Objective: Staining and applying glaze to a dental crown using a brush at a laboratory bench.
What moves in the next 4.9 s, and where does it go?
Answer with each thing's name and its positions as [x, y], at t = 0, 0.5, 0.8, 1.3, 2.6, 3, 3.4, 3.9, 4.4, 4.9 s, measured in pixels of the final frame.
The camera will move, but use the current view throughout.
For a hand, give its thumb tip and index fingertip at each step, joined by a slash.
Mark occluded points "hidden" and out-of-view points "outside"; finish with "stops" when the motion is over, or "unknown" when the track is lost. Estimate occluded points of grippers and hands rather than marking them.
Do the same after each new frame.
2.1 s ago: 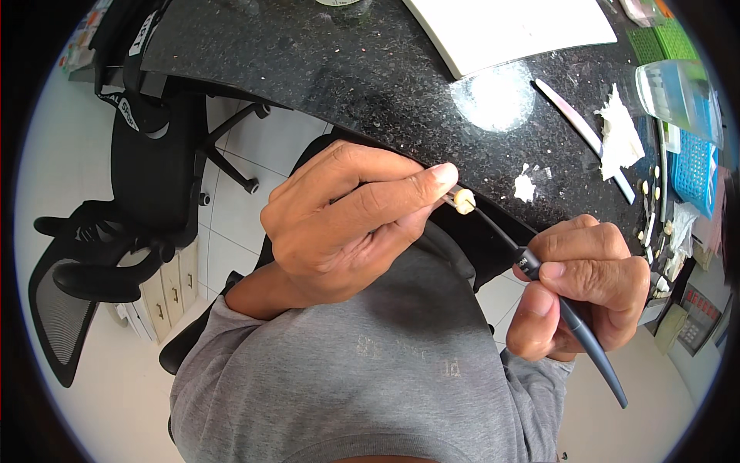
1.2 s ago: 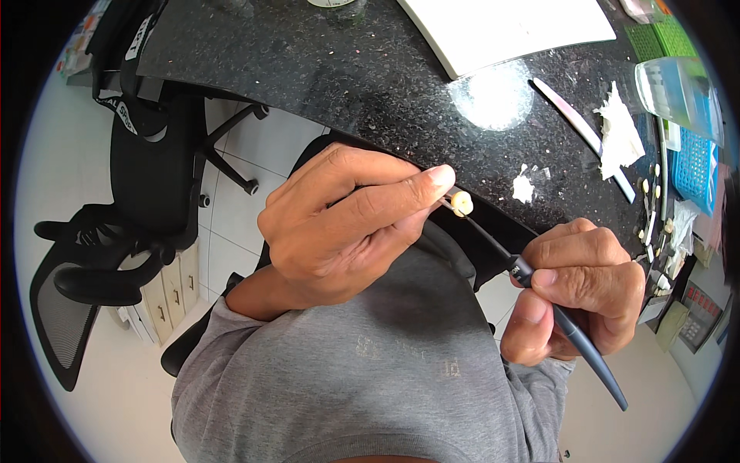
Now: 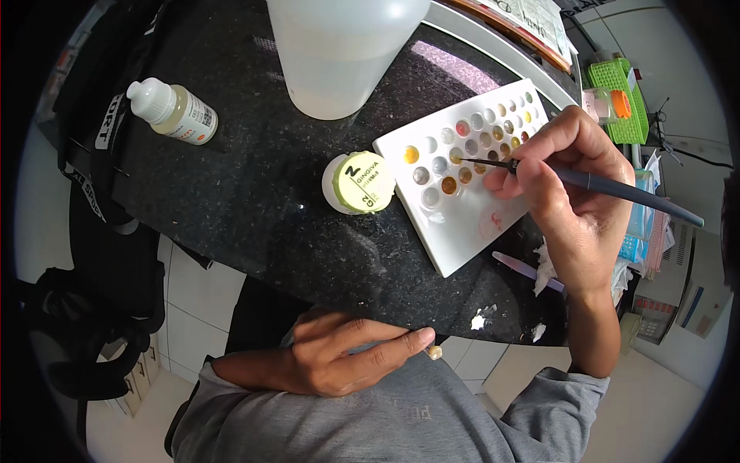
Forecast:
blue-handled fine brush: [587, 181] [579, 176] [580, 183] [569, 370] [505, 381] stops
dental crown on a thin holder: [434, 352] [432, 351] [429, 353] [441, 336] [431, 337] stops
left hand: [408, 343]/[430, 336] [405, 342]/[425, 335] [400, 344]/[424, 340] [413, 323]/[433, 316] [409, 327]/[424, 322] stops
right hand: [527, 163]/[529, 171] [519, 161]/[520, 166] [527, 165]/[526, 170] [568, 386]/[566, 347] [478, 388]/[504, 363] [481, 387]/[505, 364] [482, 386]/[503, 364] [488, 380]/[507, 363] [483, 386]/[505, 362] [491, 381]/[509, 363]

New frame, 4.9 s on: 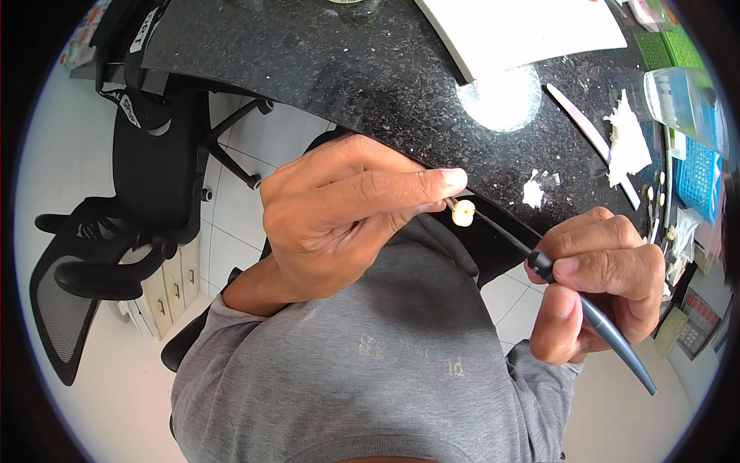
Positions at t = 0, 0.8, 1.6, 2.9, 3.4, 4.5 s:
blue-handled fine brush: [573, 294] [573, 301] [571, 302] hidden outside [566, 305]
dental crown on a thin holder: [462, 213] [470, 206] [471, 208] [465, 234] [467, 237] [465, 213]
left hand: [433, 196]/[452, 177] [442, 197]/[455, 180] [446, 199]/[458, 181] [429, 219]/[460, 196] [436, 231]/[461, 206] [425, 193]/[452, 177]
right hand: [546, 285]/[576, 264] [545, 291]/[570, 268] [555, 286]/[573, 267] outside outside [546, 312]/[569, 280]

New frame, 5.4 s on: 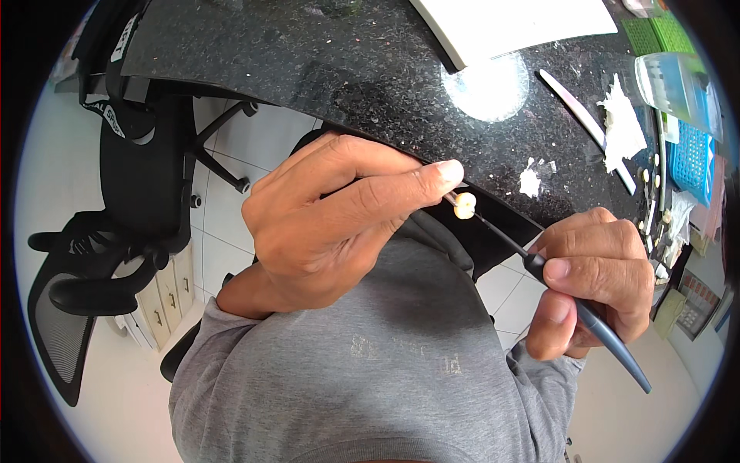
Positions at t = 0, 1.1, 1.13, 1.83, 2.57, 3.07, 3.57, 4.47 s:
blue-handled fine brush: [567, 294] [568, 289] [568, 290] [571, 290] [665, 266] [668, 290] hidden [670, 62]
dental crown on a thin holder: [464, 205] [465, 206] [465, 206] [462, 201] [453, 183] [455, 176] [425, 199] [433, 229]
right hand: [539, 298]/[559, 269] [540, 290]/[563, 261] [540, 291]/[562, 260] [548, 311]/[573, 266] [653, 233]/[656, 215] [656, 253]/[656, 236] [684, 86]/[680, 73] [600, 5]/[612, 4]

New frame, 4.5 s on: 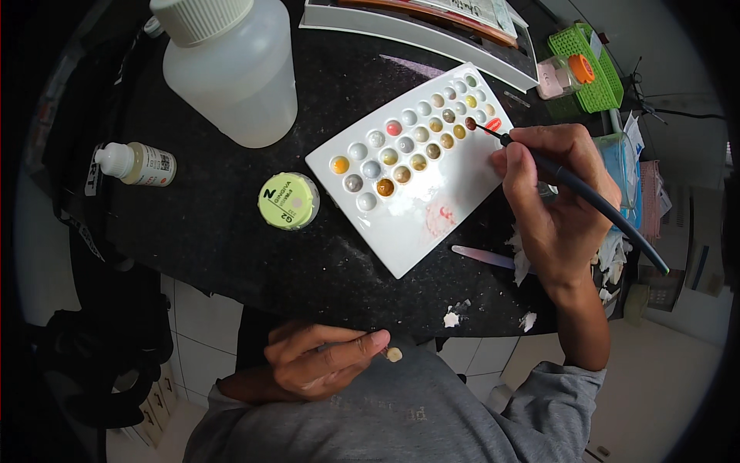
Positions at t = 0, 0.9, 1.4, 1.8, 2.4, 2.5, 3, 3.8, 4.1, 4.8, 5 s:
blue-handled fine brush: [576, 185] [556, 369] [491, 377] [485, 378] [484, 379] [487, 379] [482, 377] [494, 377] [568, 353] [589, 338] [542, 358]
dental crown on a thin holder: [394, 354] [408, 333] [399, 334] [402, 333] [404, 334] [405, 334] [403, 334] [402, 333] [383, 340] [391, 333] [394, 332]
left hand: [373, 345]/[384, 334] [385, 323]/[392, 320] [367, 326]/[381, 324] [368, 325]/[379, 323] unknown
right hand: [514, 148]/[525, 143] [554, 387]/[557, 344] [466, 386]/[488, 351] [455, 385]/[478, 355] [453, 389]/[479, 358] [459, 390]/[484, 358] [453, 384]/[476, 354] [467, 388]/[488, 357] [548, 365]/[566, 333] [585, 324]/[582, 307] [538, 370]/[551, 335]

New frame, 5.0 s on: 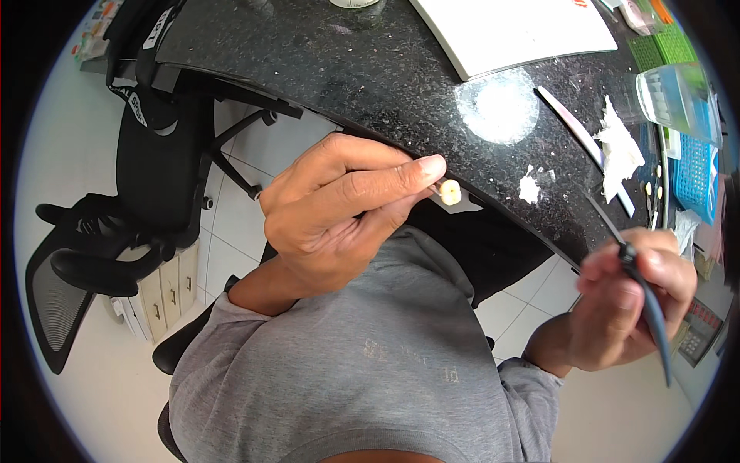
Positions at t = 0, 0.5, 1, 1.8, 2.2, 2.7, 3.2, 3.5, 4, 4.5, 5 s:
blue-handled fine brush: [641, 281] [575, 266] stops
dental crown on a thin holder: [450, 192] [461, 199] [463, 200] [464, 202] [465, 202] [464, 202] [463, 201] [464, 201] [462, 200] stops
left hand: [430, 183]/[447, 161] [425, 189]/[444, 169] [414, 186]/[431, 171] [413, 191]/[435, 173] [417, 189]/[435, 171] [415, 188]/[434, 173] [414, 188]/[435, 170] [413, 188]/[434, 170] [416, 189]/[433, 170] [410, 191]/[431, 173] [426, 190]/[439, 168]
right hand: [633, 299]/[654, 248] [532, 257]/[575, 236] [531, 249]/[571, 234] [532, 256]/[571, 236] [528, 258]/[570, 237] [520, 261]/[567, 240] [525, 262]/[567, 244] [532, 265]/[571, 242] [528, 256]/[570, 238] [534, 256]/[571, 240] [519, 259]/[568, 238]

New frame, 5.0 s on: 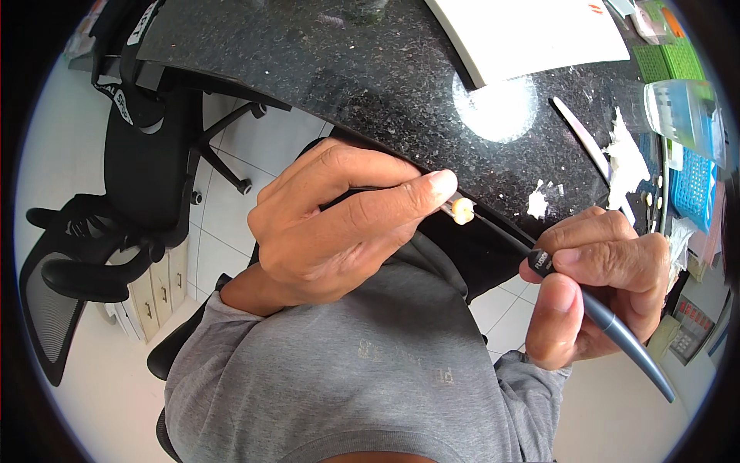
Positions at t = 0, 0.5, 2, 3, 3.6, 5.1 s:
blue-handled fine brush: [578, 292] [657, 296] [573, 304] [681, 273] [665, 52] [670, 279]
dental crown on a thin holder: [461, 211] [451, 197] hidden [438, 201] [448, 231] [473, 207]
right hand: [528, 286]/[575, 260] [658, 261]/[660, 249] [532, 272]/[565, 254] [656, 225]/[676, 203] outside/[601, 11] [657, 314]/[663, 226]

